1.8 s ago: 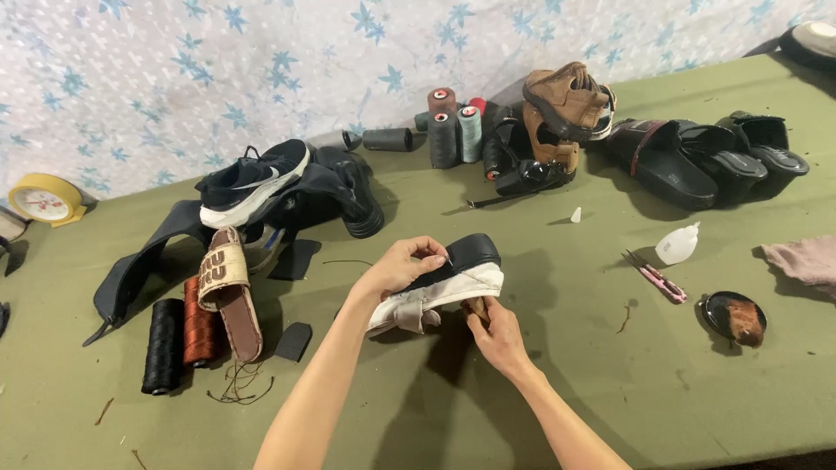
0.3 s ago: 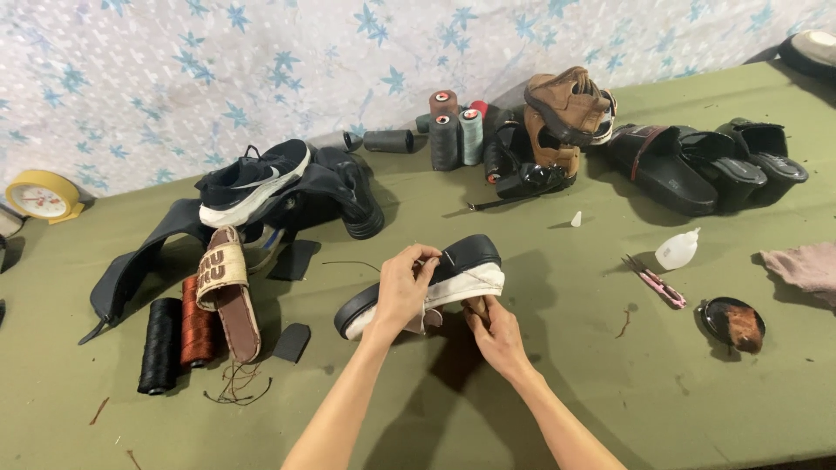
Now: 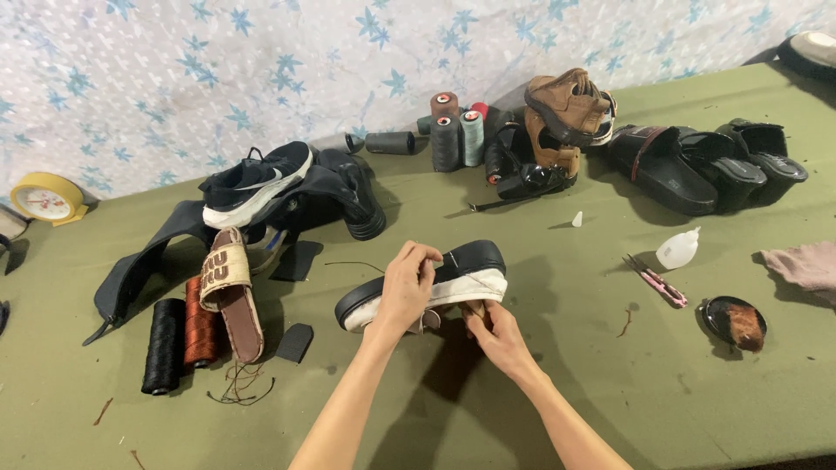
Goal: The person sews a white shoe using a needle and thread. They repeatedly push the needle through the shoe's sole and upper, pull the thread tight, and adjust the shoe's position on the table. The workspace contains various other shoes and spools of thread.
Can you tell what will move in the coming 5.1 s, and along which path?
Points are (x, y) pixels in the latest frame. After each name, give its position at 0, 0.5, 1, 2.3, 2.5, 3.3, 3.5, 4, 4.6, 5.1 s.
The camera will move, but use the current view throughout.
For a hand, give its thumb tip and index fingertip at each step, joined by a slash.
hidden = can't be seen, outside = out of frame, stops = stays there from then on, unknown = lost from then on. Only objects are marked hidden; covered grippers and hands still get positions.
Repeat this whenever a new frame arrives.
white loafer with black sole: (428, 287) (429, 285) (428, 283) (424, 278) (424, 277) (424, 275) (424, 275) (418, 276) (410, 283) (410, 284)
wooden-handled stitching awl: (475, 308) (484, 308) (479, 301) (466, 283) (467, 286) (464, 282) (463, 286) (464, 321) (461, 334) (560, 296)
length of dark sewing thread: (355, 264) (347, 260) (347, 260) (347, 260) (347, 260) (415, 275) (431, 279) (469, 287) stops
left hand: (426, 259)/(439, 260) (472, 311)/(456, 266) (448, 293)/(451, 261) (434, 275)/(447, 249) (433, 276)/(446, 251) (431, 273)/(444, 251) (431, 272)/(444, 251) (434, 256)/(431, 245) (425, 274)/(427, 253) (434, 279)/(427, 257)
right hand: (474, 315)/(471, 319) (481, 307)/(469, 317) (481, 301)/(469, 311) (479, 290)/(467, 297) (470, 287)/(476, 314) (472, 288)/(463, 304) (469, 297)/(461, 310) (471, 337)/(466, 357) (470, 339)/(447, 355) (562, 308)/(582, 278)

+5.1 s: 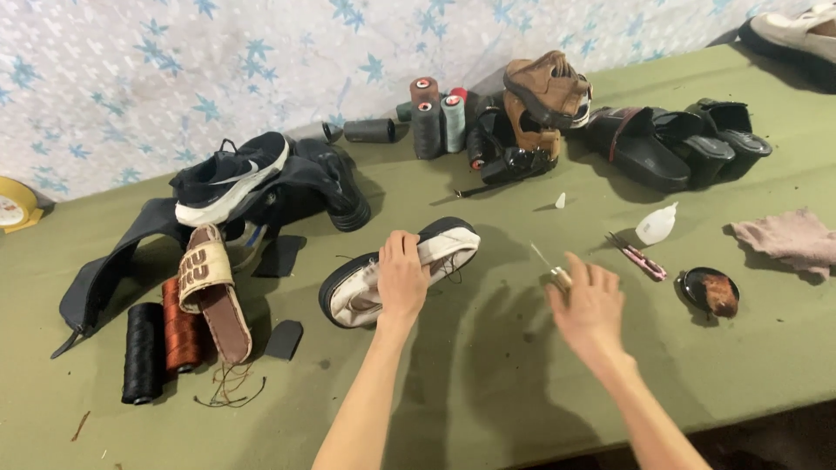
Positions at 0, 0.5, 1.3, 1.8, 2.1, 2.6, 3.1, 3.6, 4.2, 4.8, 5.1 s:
white loafer with black sole: (400, 274) (394, 271) (385, 281) (388, 281) (388, 281) (403, 292) (410, 298) (403, 291) stops
length of dark sewing thread: (455, 274) (440, 274) (405, 261) (436, 269) (436, 269) (360, 264) (369, 270) (441, 314) (454, 298) (448, 296) (453, 291)
left hand: (424, 268)/(416, 246) (411, 257)/(402, 242) (404, 254)/(399, 251) (402, 254)/(399, 249) (400, 254)/(399, 249) (420, 288)/(419, 267) (424, 306)/(430, 280) (417, 290)/(420, 264) (416, 285)/(415, 261) stops
right hand: (552, 288)/(570, 258) (460, 280)/(455, 281) (433, 243)/(420, 239) (458, 249)/(436, 248) (454, 267)/(444, 259) (453, 306)/(448, 298) (453, 304)/(445, 314) (446, 291)/(442, 295) (452, 298)/(449, 298) (449, 290)/(438, 292) (449, 296)/(447, 287)

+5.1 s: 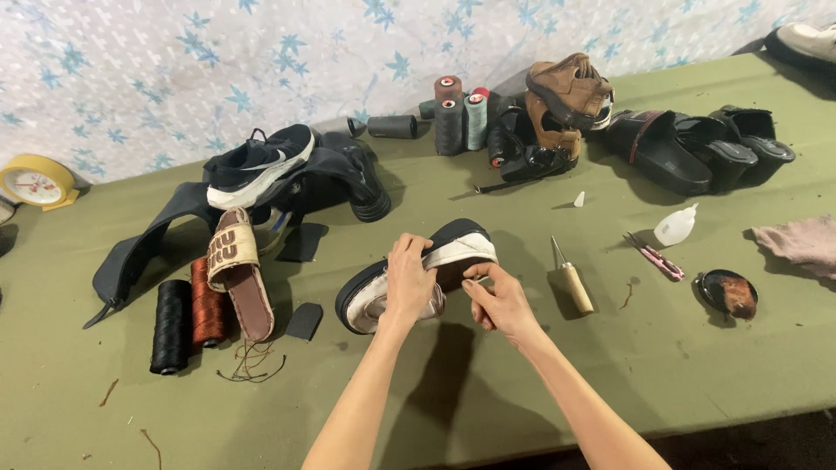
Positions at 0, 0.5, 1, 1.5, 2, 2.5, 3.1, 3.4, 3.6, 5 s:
length of dark sewing thread: (470, 279) (474, 279) (462, 297) (463, 292) (460, 298) (457, 311) (451, 305) (457, 322) (459, 327) (434, 249)
left hand: (430, 273)/(429, 250) (432, 273)/(431, 249) (430, 272)/(429, 249) (429, 270)/(427, 247) (431, 272)/(429, 248) (431, 273)/(429, 250) (430, 271)/(428, 248) (425, 268)/(427, 246) (427, 265)/(426, 244) (423, 245)/(436, 229)
right hand: (467, 283)/(464, 276) (477, 281)/(467, 278) (479, 304)/(470, 310) (467, 282)/(466, 275) (477, 285)/(462, 288) (473, 308)/(458, 309) (472, 306)/(450, 315) (493, 338)/(466, 353) (515, 364)/(474, 377) (473, 293)/(461, 233)

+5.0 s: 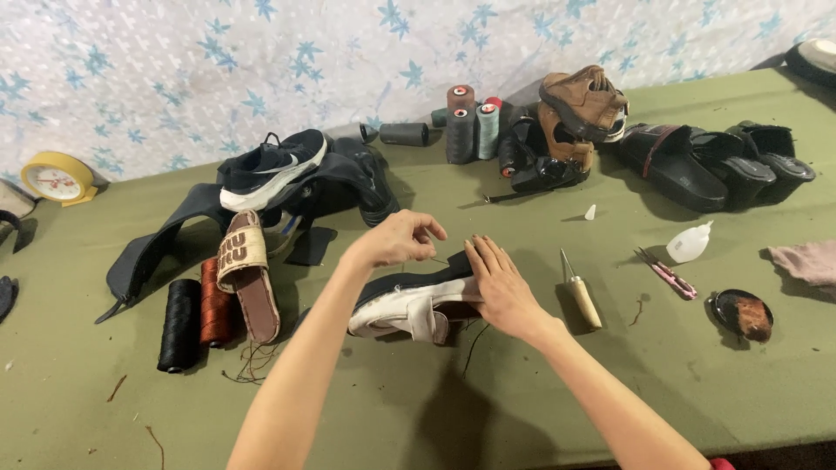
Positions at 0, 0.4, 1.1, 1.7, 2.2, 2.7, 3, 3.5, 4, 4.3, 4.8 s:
white loafer with black sole: (422, 303) (417, 300) (413, 293) (408, 282) stops
length of dark sewing thread: (440, 260) (435, 248) (409, 231) (411, 213) (412, 207) (412, 200) (413, 200) (409, 194) (405, 210) (423, 200) (430, 191)
left hand: (429, 256)/(443, 240) (417, 236)/(421, 239) (349, 202)/(356, 204) (368, 182)/(380, 182) (381, 169)/(390, 163) (377, 156)/(381, 136) (351, 130)/(351, 114) (371, 134)/(381, 123) (360, 159)/(372, 139) (398, 146)/(412, 113) (422, 92)/(422, 76)
right hand: (478, 304)/(467, 244) (474, 304)/(464, 243) (469, 285)/(459, 239) (451, 259)/(443, 230) (459, 301)/(468, 286) (448, 243)/(442, 229) (456, 249)/(447, 241) (451, 305)/(472, 300) (460, 226)/(463, 229) (424, 162)/(423, 145) (427, 133)/(424, 131)

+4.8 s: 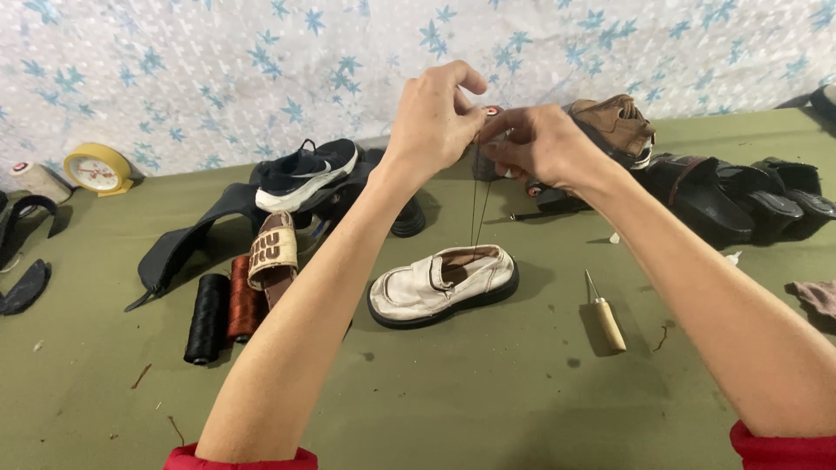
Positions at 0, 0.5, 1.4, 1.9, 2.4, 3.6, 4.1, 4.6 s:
white loafer with black sole: (443, 285) (467, 310) (476, 309) stops
length of dark sewing thread: (479, 202) (505, 221) (520, 226) (516, 219) (510, 225) (514, 220) stops
left hand: (483, 110)/(483, 95) (500, 106)/(508, 85) (541, 161)/(541, 160) (528, 149)/(530, 145) (511, 135)/(513, 132) (517, 137)/(524, 133) (523, 140)/(529, 134) (528, 127)/(529, 131)
right hand: (482, 148)/(478, 146) (496, 136)/(499, 144) (533, 130)/(525, 129) (563, 62)/(566, 68) (523, 134)/(517, 122) (522, 111)/(528, 120) stops

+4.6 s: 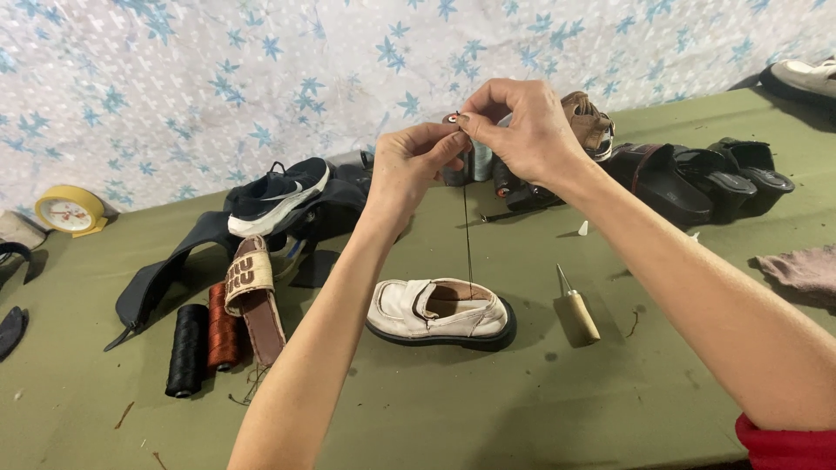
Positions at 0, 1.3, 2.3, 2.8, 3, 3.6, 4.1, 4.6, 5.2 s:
white loafer with black sole: (440, 312) (439, 311) (433, 303) (433, 306) (433, 304) (431, 298) (434, 296) (439, 279) (441, 257)
length of dark sewing thread: (466, 225) (449, 224) (446, 393) (455, 395) (444, 396) (430, 385) (437, 363) (427, 288) (438, 195)
left hand: (464, 133)/(468, 136) (422, 132)/(425, 136) (417, 444)/(414, 445) (428, 452)/(420, 459) (405, 450)/(399, 455) (399, 464)/(402, 459) (427, 386)/(423, 383) (418, 282)/(427, 277) (412, 152)/(408, 146)
right hand: (462, 119)/(464, 125) (477, 294)/(482, 300) (503, 320)/(490, 307) (501, 320)/(489, 302) (497, 317)/(491, 298) (493, 307)/(482, 278) (491, 300)/(482, 271) (475, 267)/(474, 253) (478, 253)/(484, 249)

